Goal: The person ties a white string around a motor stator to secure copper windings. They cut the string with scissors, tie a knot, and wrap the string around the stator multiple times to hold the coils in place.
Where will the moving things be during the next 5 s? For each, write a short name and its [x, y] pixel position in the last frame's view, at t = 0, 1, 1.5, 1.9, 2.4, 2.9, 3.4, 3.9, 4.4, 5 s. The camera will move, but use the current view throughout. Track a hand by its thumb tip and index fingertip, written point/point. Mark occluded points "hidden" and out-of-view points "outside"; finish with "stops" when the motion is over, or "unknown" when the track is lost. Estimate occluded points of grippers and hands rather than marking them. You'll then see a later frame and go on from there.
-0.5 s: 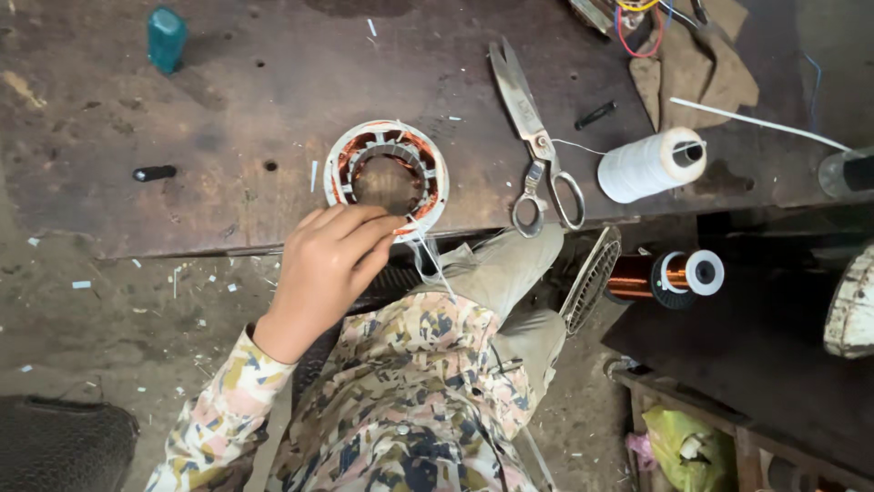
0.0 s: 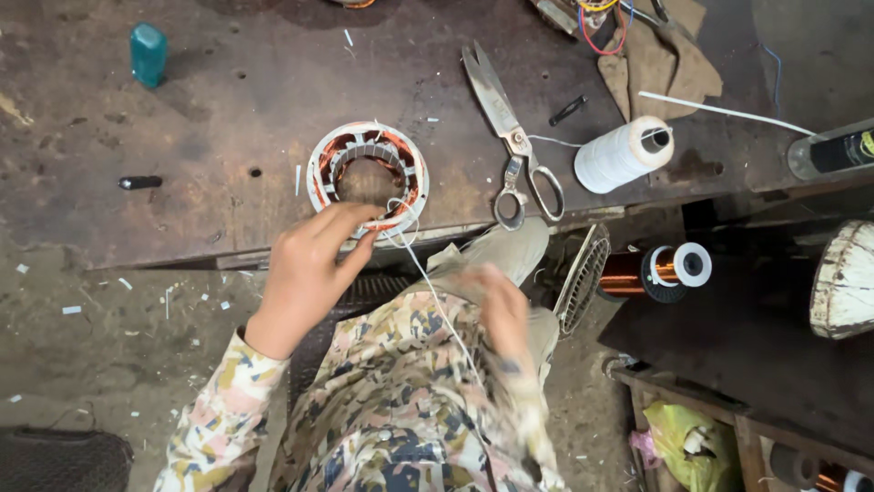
motor stator with copper windings: [367, 180] [368, 184] [377, 187] [365, 174] [359, 168] [357, 166] [362, 169] [363, 169] [359, 163] [354, 178]
length of white string: [432, 290] [408, 252] [428, 209] [481, 258] [410, 254] [363, 201] [366, 207] [367, 213] [394, 176] [395, 188]
left hand: [374, 236]/[377, 215] [383, 237]/[386, 219] [397, 243]/[389, 221] [370, 232]/[365, 209] [366, 224]/[346, 196] [359, 223]/[337, 199] [358, 226]/[340, 204] [359, 227]/[340, 206] [354, 226]/[336, 201] [353, 235]/[337, 205]
right hand: [495, 285]/[471, 291] [424, 276]/[439, 300] [446, 214]/[462, 227] [591, 335]/[589, 328] [489, 259]/[486, 248] [428, 191]/[393, 175] [418, 194]/[380, 184] [426, 226]/[370, 198] [397, 240]/[359, 211] [385, 276]/[371, 265]

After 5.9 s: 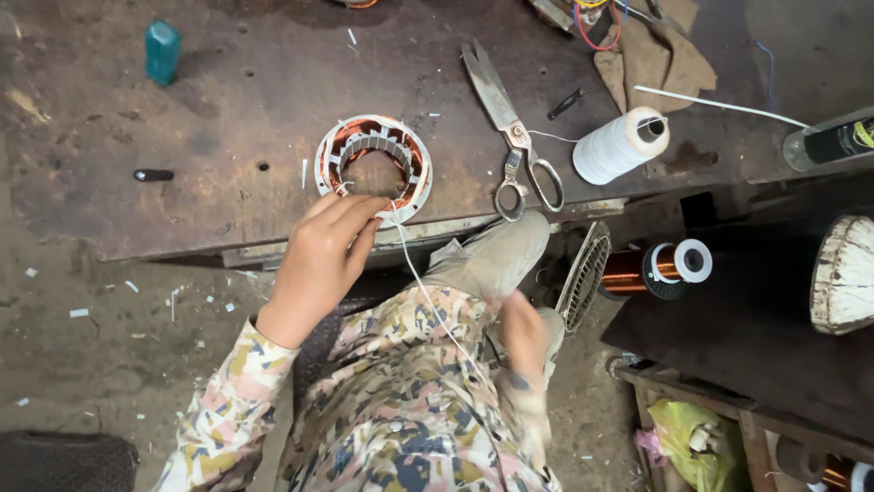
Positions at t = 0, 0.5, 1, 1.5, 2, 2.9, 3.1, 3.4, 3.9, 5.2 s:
length of white string: [423, 290] [437, 260] [421, 269] [425, 281] [489, 252] [391, 184] [386, 192] [392, 187] [397, 186] hidden
left hand: [375, 222]/[383, 200] [377, 225]/[388, 201] [385, 226]/[388, 205] [389, 226]/[391, 205] [393, 222]/[389, 200] [390, 222]/[377, 194] [385, 219]/[372, 185] [378, 218]/[367, 183] [381, 218]/[371, 186] [376, 208]/[367, 178]
right hand: [509, 305]/[486, 303] [542, 328]/[515, 337] [456, 321]/[461, 346] [467, 353]/[469, 379] [598, 303]/[581, 295] [431, 144]/[387, 124] [425, 167]/[371, 139] [418, 181]/[366, 150] [417, 180]/[362, 152] [414, 190]/[364, 173]

